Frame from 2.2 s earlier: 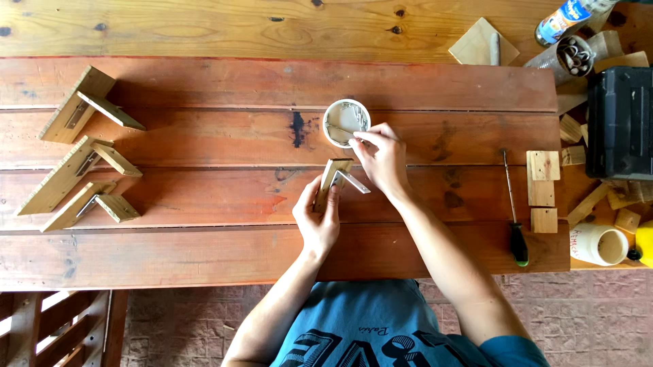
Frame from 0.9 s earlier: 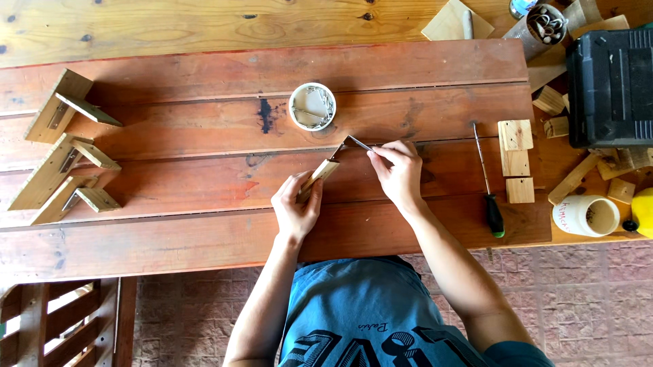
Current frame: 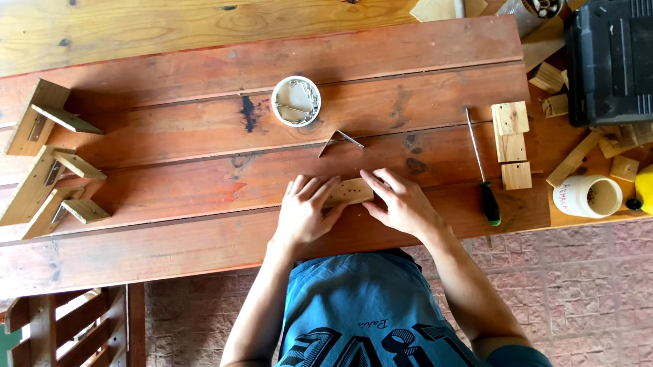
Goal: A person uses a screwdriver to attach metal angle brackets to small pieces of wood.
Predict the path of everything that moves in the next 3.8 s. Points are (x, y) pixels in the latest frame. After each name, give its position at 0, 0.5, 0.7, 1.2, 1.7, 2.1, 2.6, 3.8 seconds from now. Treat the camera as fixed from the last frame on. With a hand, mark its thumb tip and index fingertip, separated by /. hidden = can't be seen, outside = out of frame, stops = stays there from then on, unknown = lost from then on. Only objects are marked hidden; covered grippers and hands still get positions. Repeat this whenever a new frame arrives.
small wooden plank with drilled holes: (349, 192) (345, 195) (364, 198) (476, 188) (527, 158) (520, 160) stops
left hand: (341, 204)/(338, 178) (328, 209)/(325, 186) (347, 209)/(346, 190) (456, 180)/(465, 160) (488, 165)/(494, 147) (490, 160)/(495, 148) (491, 163)/(497, 153) (312, 168)/(305, 165)
right hand: (365, 203)/(358, 172) (371, 208)/(367, 180) (386, 216)/(390, 186) (482, 213)/(514, 195) (531, 183)/(565, 177) (517, 183)/(554, 182) (519, 181)/(559, 173) (354, 186)/(359, 179)

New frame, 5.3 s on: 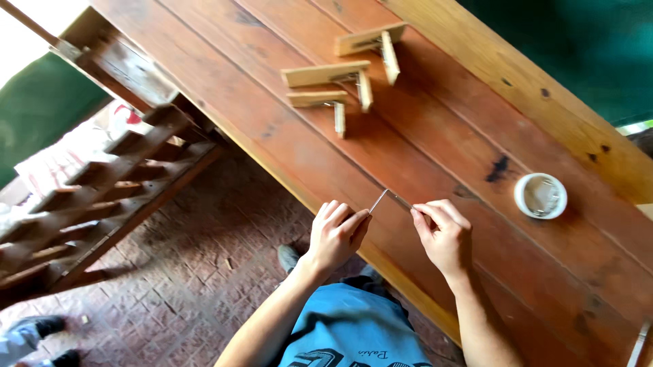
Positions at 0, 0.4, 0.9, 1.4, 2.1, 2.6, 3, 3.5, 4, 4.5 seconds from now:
metal angle bracket: (388, 194) (269, 163) (222, 86) (245, 26) outside outside stops
left hand: (366, 215)/(366, 215) (242, 184)/(242, 183) (196, 102)/(197, 102) (215, 25)/(217, 30) outside outside outside (245, 26)/(235, 28) (264, 89)/(259, 91) (324, 90)/(327, 73)
right hand: (416, 210)/(415, 209) (293, 173)/(290, 174) (246, 90)/(246, 93) (271, 34)/(271, 36) outside outside outside (238, 20)/(238, 17) (296, 111)/(298, 110) (345, 130)/(364, 118)

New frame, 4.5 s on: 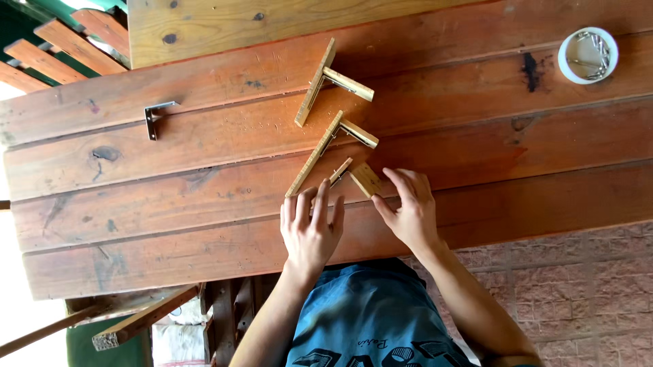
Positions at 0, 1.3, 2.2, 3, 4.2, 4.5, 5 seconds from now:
small L-shaped wooden assembly with bracket: (348, 173) (362, 168) (553, 216) outside outside outside outside
left hand: (340, 195)/(327, 181) (356, 179)/(352, 171) (554, 227)/(551, 189) outside outside outside outside
right hand: (377, 192)/(385, 169) (381, 181)/(389, 171) (599, 229)/(596, 221) outside outside outside outside

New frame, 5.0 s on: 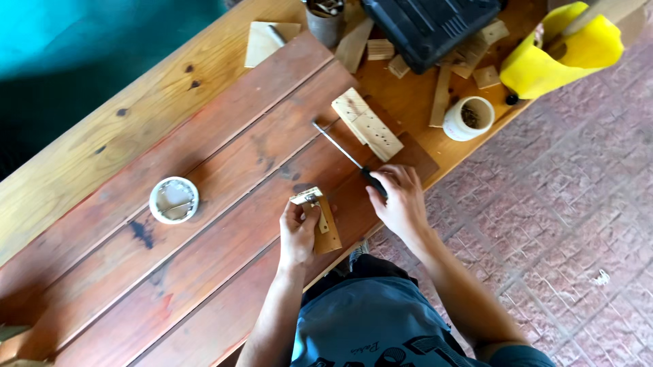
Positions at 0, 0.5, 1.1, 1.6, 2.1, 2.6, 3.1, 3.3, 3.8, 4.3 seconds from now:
small L-shaped wooden assembly with bracket: (317, 217) (308, 217) (242, 247) (228, 252) (224, 251) (218, 249) stops
screwdriver with black and green handle: (362, 169) (360, 174) (310, 262) (289, 272) (288, 271) (292, 267) (289, 270) (291, 269) (288, 271) (282, 276)
left hand: (316, 206)/(313, 195) (312, 204)/(305, 195) (235, 238)/(227, 233) (221, 240)/(213, 235) (219, 240)/(208, 230) (207, 243)/(198, 232) stops
right hand: (369, 187)/(371, 177) (366, 183)/(366, 172) (315, 274)/(309, 263) (289, 285)/(286, 273) (287, 280)/(285, 272) (298, 276)/(288, 264) (294, 273)/(282, 277) (296, 278)/(287, 273) (289, 286)/(283, 272) (285, 283)/(271, 280)

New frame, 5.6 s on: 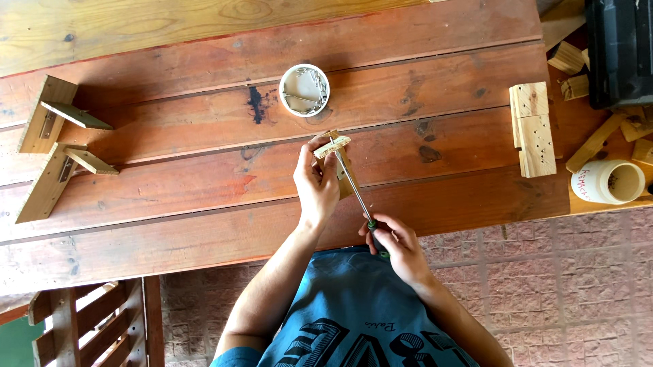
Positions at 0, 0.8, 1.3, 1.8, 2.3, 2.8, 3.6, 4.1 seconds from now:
small L-shaped wooden assembly with bracket: (338, 163) (335, 160) (334, 160) (333, 161) (333, 161) (346, 178) (350, 191) (352, 197)
screwdriver with black and green handle: (369, 219) (370, 216) (370, 218) (369, 220) (369, 220) (380, 219) (395, 201) (394, 206)
left hand: (330, 153)/(328, 137) (326, 154)/(324, 139) (326, 153)/(325, 137) (323, 154)/(321, 136) (324, 155)/(321, 139) (340, 166)/(334, 148) (349, 175)/(334, 138) (355, 187)/(349, 153)
right hand: (377, 229)/(366, 213) (379, 226)/(369, 214) (378, 231)/(371, 217) (377, 232)/(370, 217) (373, 235)/(371, 218) (379, 235)/(381, 221) (370, 211)/(386, 202) (370, 218)/(385, 208)

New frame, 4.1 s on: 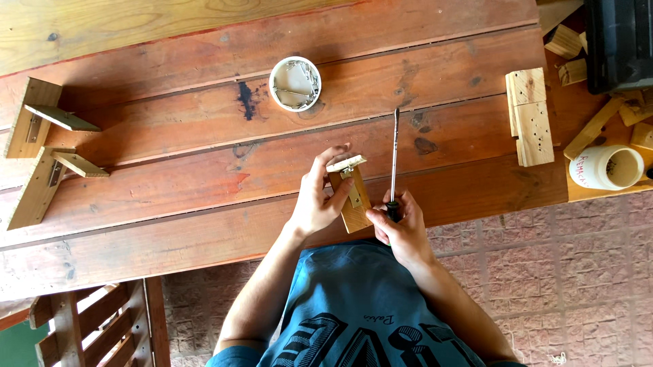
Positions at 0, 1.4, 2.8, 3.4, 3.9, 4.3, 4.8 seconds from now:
small L-shaped wooden assembly with bracket: (350, 192) (343, 174) stops
screwdriver with black and green handle: (393, 199) (389, 219) (396, 220) (404, 222) stops
left hand: (353, 181)/(345, 147) (338, 157)/(338, 132) (338, 155)/(340, 133) (336, 155)/(342, 137) stops
right hand: (369, 212)/(384, 201) (386, 232)/(379, 224) (407, 234)/(394, 218) (418, 235)/(411, 206) (416, 235)/(401, 215) (406, 237)/(406, 212) (404, 234)/(405, 211)

